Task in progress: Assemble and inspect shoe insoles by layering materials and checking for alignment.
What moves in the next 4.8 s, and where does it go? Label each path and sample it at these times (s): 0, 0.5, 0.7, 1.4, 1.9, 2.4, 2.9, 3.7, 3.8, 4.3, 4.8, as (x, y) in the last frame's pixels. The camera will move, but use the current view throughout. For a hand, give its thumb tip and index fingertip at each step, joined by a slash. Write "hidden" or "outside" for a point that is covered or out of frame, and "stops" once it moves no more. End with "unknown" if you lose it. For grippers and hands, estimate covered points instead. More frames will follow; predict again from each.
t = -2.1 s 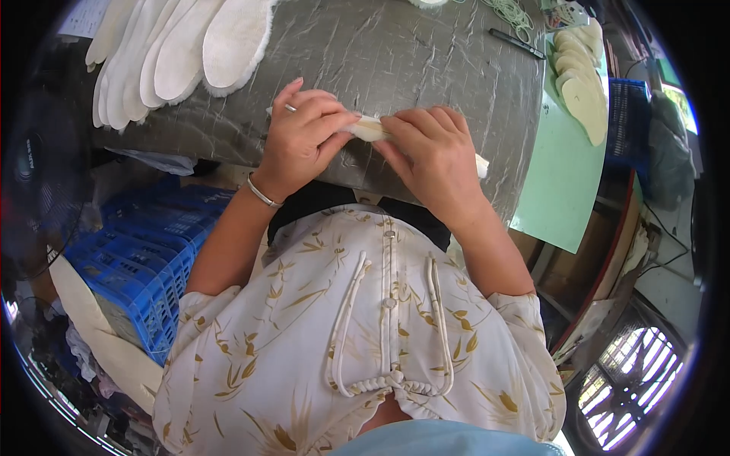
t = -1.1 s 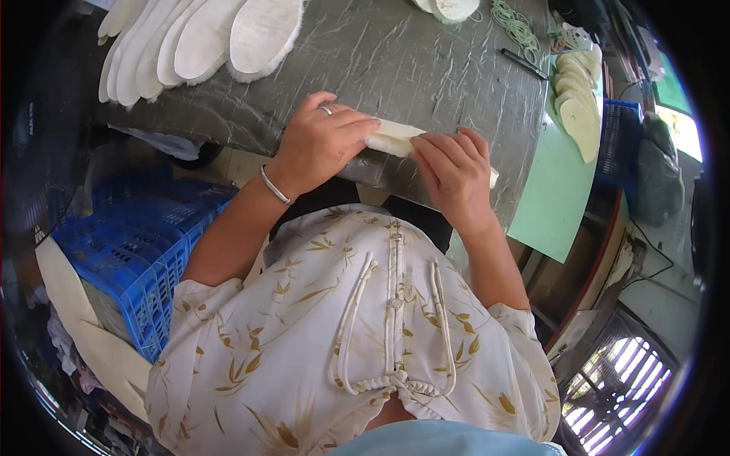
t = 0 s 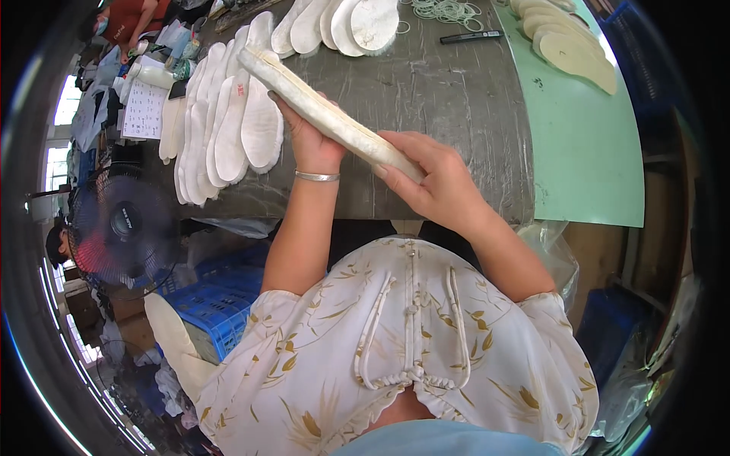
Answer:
assembled beige and fleece insole: (333, 119) (334, 118) (333, 117) (348, 119) (338, 113) (391, 124) (501, 89) (588, 83) stops
white fleece insole: (262, 120) (262, 120) (262, 120) (262, 120) (262, 120) (262, 120) (262, 120) (262, 120) (262, 120) (262, 120) (256, 101)
left hand: (276, 93)/(305, 95) (287, 92)/(301, 94) (275, 97)/(309, 97) (307, 107)/(355, 87) (319, 105)/(338, 92) (390, 132)/(364, 120) (495, 103)/(488, 85) (287, 172)/(272, 156) (271, 173)/(260, 162) (262, 158)/(259, 156) (260, 151)/(254, 146)
right hand: (381, 174)/(383, 141) (416, 178)/(415, 156) (411, 176)/(417, 138) (368, 124)/(370, 95) (379, 83)/(368, 67) (436, 109)/(424, 96) (475, 122)/(494, 86) (584, 73)/(593, 53) (564, 65)/(568, 45) (311, 160)/(303, 148) (272, 83)/(281, 79)

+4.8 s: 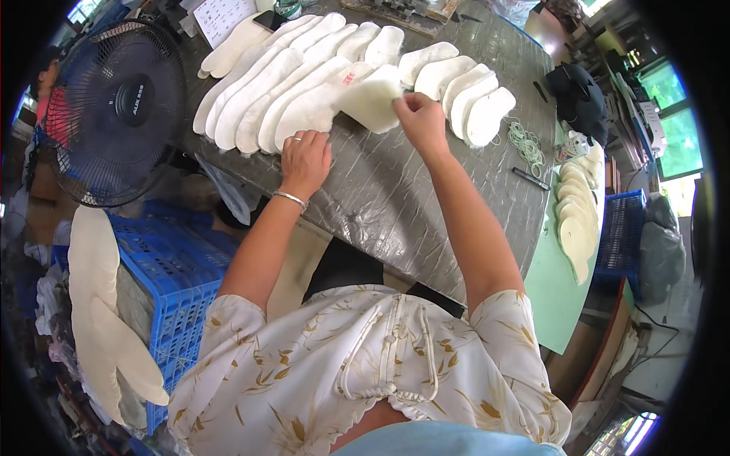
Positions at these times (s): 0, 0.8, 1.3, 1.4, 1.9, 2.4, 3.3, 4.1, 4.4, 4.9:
white fleece insole: (356, 100) (437, 178) (454, 211) (455, 212) (438, 190) (446, 220) (445, 240) stops
flat beige insole layer: (128, 351) (128, 351) (128, 351) (128, 351) (128, 351) (128, 351) (128, 351) (100, 340) (123, 346) (114, 327)
left hand: (328, 147)/(327, 137) (367, 156)/(366, 142) (412, 146)/(407, 147) (412, 146)/(407, 148) (375, 158)/(372, 158) (370, 183)/(370, 184) (191, 271)/(176, 269) (79, 330)/(77, 331) (104, 322)/(104, 326) (89, 319)/(88, 319)
right hand: (395, 104)/(398, 105) (493, 222)/(481, 210) (505, 259)/(497, 250) (505, 259)/(498, 251) (522, 246)/(520, 241) (506, 245)/(500, 249) (553, 256)/(552, 253) (544, 229)/(545, 217) (536, 237)/(538, 226) (257, 337)/(224, 333)

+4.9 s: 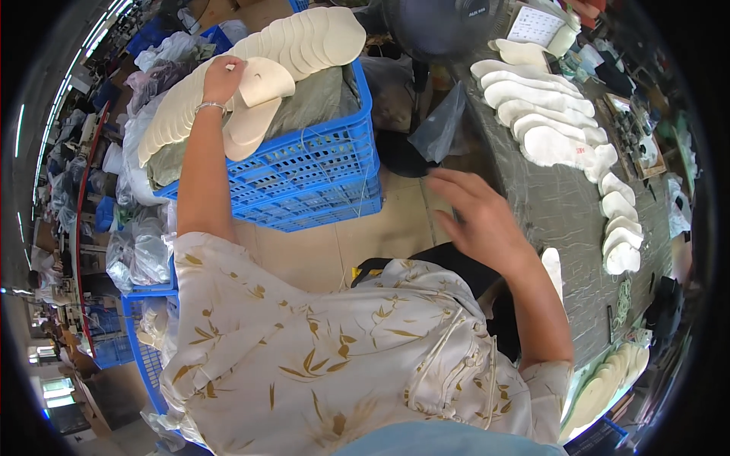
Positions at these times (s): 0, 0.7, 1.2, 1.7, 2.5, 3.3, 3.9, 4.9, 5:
flat beige insole layer: (260, 93) (257, 33) outside (555, 104) (620, 326) (578, 315) (565, 297) stops
left hand: (245, 66)/(241, 66) outside outside (583, 26)/(587, 20) (581, 240)/(587, 240) (542, 254)/(542, 235) (537, 256)/(542, 234) stops
right hand: (442, 214)/(434, 182) (293, 170)/(275, 145) (297, 169)/(280, 142) unknown

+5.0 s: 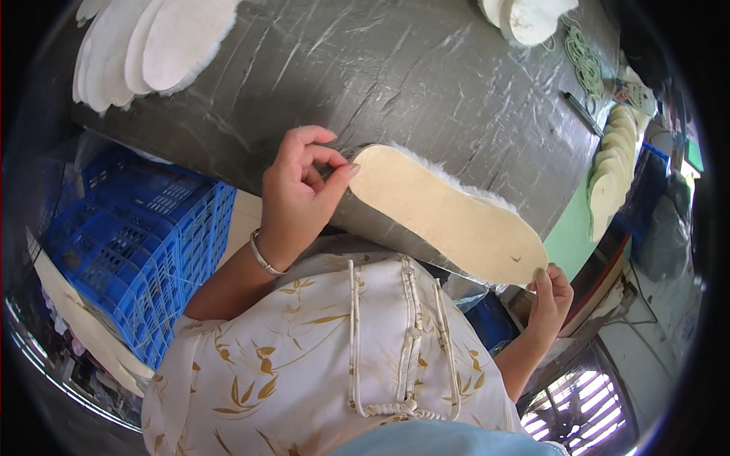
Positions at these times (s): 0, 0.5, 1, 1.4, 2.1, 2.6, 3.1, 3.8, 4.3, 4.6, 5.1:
white fleece insole: (448, 182) (448, 182) (448, 182) (448, 182) (448, 182) (448, 182) (448, 182) (448, 182) (448, 182) (448, 182) (520, 239)
flat beige insole layer: (447, 214) (448, 224) (440, 222) (437, 221) (433, 222) (433, 216) (463, 219) (459, 214) (457, 212) (461, 214) (553, 265)
left hand: (347, 169)/(329, 137) (330, 173)/(318, 144) (318, 174)/(303, 146) (309, 171)/(294, 145) (287, 167)/(277, 146) (288, 159)/(275, 142) (416, 230)/(439, 176) (424, 247)/(447, 203) (429, 252)/(467, 209) (442, 248)/(489, 213) (529, 321)/(565, 218)
right hand: (542, 269)/(537, 275) (531, 282)/(529, 280) (517, 266)/(515, 264) (511, 259)/(509, 256) (504, 253)/(503, 253) (502, 247)/(500, 245) (501, 245)/(500, 243) (500, 241)/(503, 244) (514, 241)/(508, 226) (509, 243)/(503, 222) (568, 282)/(604, 253)

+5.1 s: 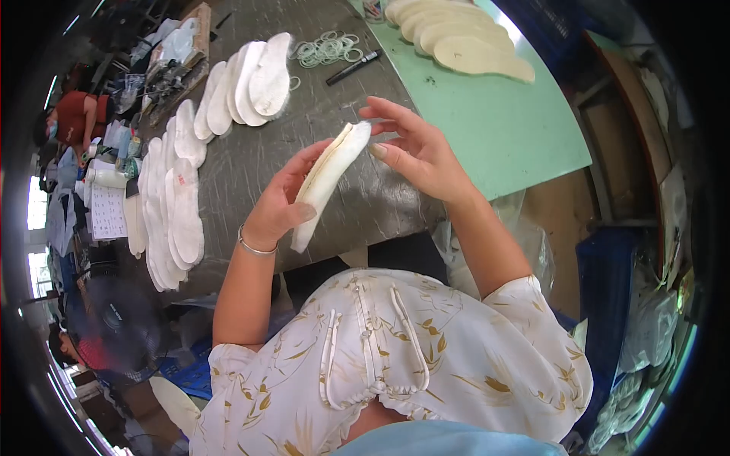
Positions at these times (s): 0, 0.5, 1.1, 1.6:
white fleece insole: (332, 182) (322, 169) (294, 181) (284, 206)
flat beige insole layer: (319, 171) (302, 152) (280, 127) (259, 129)
left hand: (315, 210)/(325, 143) (290, 169)/(331, 145) (273, 121)/(287, 122) (244, 86)/(246, 98)
right hand: (377, 152)/(370, 103) (330, 120)/(318, 96) (307, 133)/(290, 127) (318, 247)/(308, 242)

